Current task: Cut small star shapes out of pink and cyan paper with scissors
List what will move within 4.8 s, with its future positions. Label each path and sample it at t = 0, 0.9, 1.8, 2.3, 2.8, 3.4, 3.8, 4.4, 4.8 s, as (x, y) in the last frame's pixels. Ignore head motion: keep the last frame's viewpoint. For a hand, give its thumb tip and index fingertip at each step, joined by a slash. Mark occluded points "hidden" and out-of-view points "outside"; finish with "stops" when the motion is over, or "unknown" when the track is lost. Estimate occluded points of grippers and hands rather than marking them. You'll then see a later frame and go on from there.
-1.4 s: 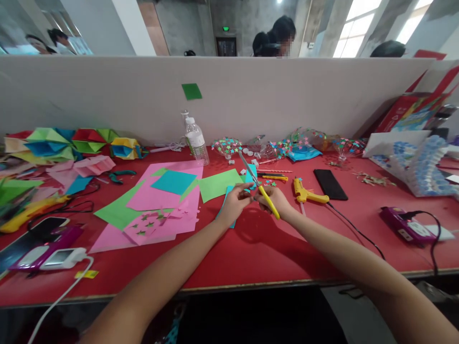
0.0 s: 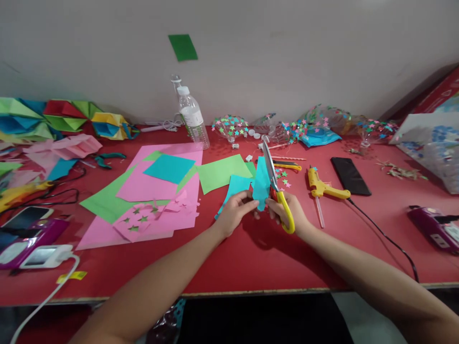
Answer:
yellow-handled scissors: (277, 189) (268, 209) (269, 208) (268, 208) (268, 207) (269, 206) (270, 206) (266, 210) (265, 212)
long cyan paper strip: (262, 183) (223, 154) (229, 154) (230, 154) (230, 156) (221, 156) (216, 159) (214, 161) (212, 163)
left hand: (261, 202)/(256, 206) (225, 178)/(225, 189) (229, 178)/(228, 191) (230, 178)/(227, 190) (229, 178)/(227, 190) (230, 181)/(233, 187) (231, 182)/(234, 190) stops
right hand: (264, 201)/(271, 208) (256, 222)/(276, 221) (258, 217)/(271, 227) (257, 216)/(271, 226) (257, 215)/(271, 226) (259, 213)/(271, 227) (260, 213)/(271, 228) (254, 212)/(266, 231) (253, 215)/(263, 232)

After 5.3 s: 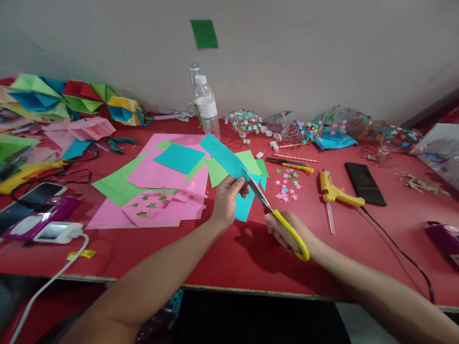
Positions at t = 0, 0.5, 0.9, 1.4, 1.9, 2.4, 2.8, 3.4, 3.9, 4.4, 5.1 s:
yellow-handled scissors: (274, 212) (277, 208) stops
long cyan paper strip: (224, 158) (231, 150) (255, 150) (259, 156) (263, 163) (264, 160) (265, 162) (265, 166) stops
left hand: (244, 177)/(244, 188) (240, 175)/(240, 183) (236, 168)/(234, 169) (240, 171)/(237, 175) stops
right hand: (261, 215)/(271, 233) (264, 212)/(278, 227) (265, 212)/(279, 225) (265, 216)/(279, 226) (268, 211)/(280, 226) stops

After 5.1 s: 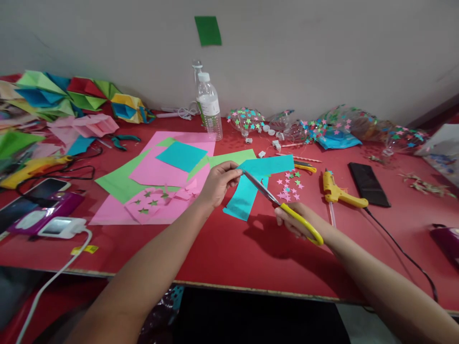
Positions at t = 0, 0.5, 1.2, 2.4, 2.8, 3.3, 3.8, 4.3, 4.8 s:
long cyan paper strip: (267, 166) (267, 165) (268, 165) (267, 167) (267, 166) (267, 166) (265, 155) (264, 150) (257, 147)
left hand: (243, 171)/(239, 174) (243, 171)/(238, 174) (243, 171)/(240, 174) (243, 172)/(242, 174) (243, 172)/(241, 174) (243, 172)/(241, 173) (243, 170)/(242, 174) (245, 173)/(243, 181) (247, 173)/(244, 182)

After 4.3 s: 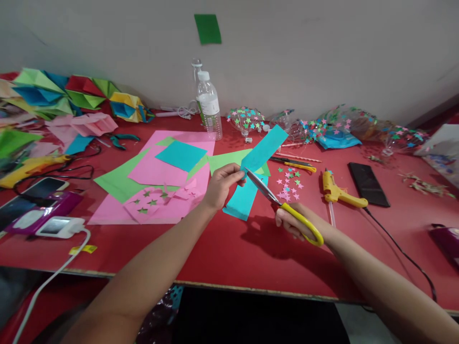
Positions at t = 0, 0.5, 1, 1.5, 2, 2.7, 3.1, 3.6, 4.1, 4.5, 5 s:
long cyan paper strip: (264, 150) (257, 147) (256, 148) (255, 150) (262, 147) (266, 175) (265, 175) (261, 177) (265, 177) (269, 161) (267, 173)
left hand: (244, 173)/(243, 181) (247, 173)/(243, 181) (248, 173)/(243, 181) (249, 175)/(244, 183) (248, 173)/(243, 177) (239, 166)/(236, 168) (239, 164)/(236, 167) (237, 165)/(235, 169) (237, 165)/(234, 169) (242, 166)/(242, 178) (243, 168)/(239, 168)

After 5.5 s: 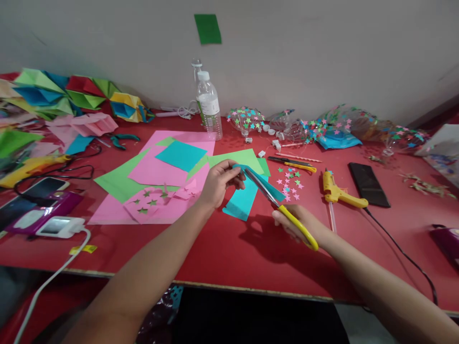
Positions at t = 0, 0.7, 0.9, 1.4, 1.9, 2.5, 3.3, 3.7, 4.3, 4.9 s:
long cyan paper strip: (263, 184) (259, 183) (259, 184) (254, 183) (253, 185) (253, 186) (254, 186) (254, 187) (272, 178) (273, 176)
left hand: (243, 168)/(238, 170) (245, 169)/(246, 178) (243, 170)/(244, 178) (241, 170)/(242, 177) (240, 170)/(240, 180) (242, 172)/(242, 180) (242, 172)/(242, 180) (241, 169)/(237, 179) (246, 173)/(243, 181) (247, 173)/(246, 179)

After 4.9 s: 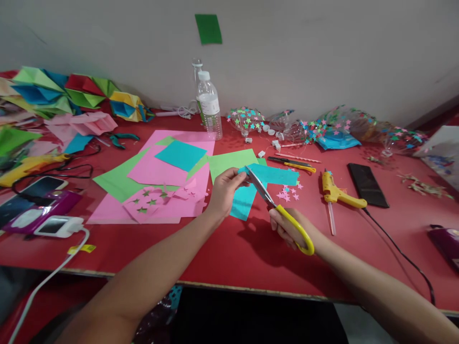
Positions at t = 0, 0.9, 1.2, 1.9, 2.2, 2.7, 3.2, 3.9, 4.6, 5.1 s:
yellow-handled scissors: (277, 207) (287, 195) (289, 191) (284, 191) (285, 199) (292, 195) (286, 199) (283, 205) stops
long cyan paper strip: (273, 176) (255, 193) stops
small cyan paper cutout: hidden hidden hidden (282, 212) (282, 212) (284, 204) (261, 176) (252, 172) stops
left hand: (247, 173)/(245, 178) (240, 185)/(237, 189) (258, 191)/(251, 196) (268, 212)/(262, 214) (273, 213)/(267, 216) (275, 209)/(271, 214) (254, 180)/(251, 186) (247, 175)/(246, 182) stops
right hand: (265, 208)/(275, 227) (276, 195)/(280, 212) (274, 200)/(287, 212) (273, 205)/(279, 209) (274, 211)/(280, 215) (278, 207)/(285, 212) (273, 210)/(292, 216) (272, 214)/(288, 225) stops

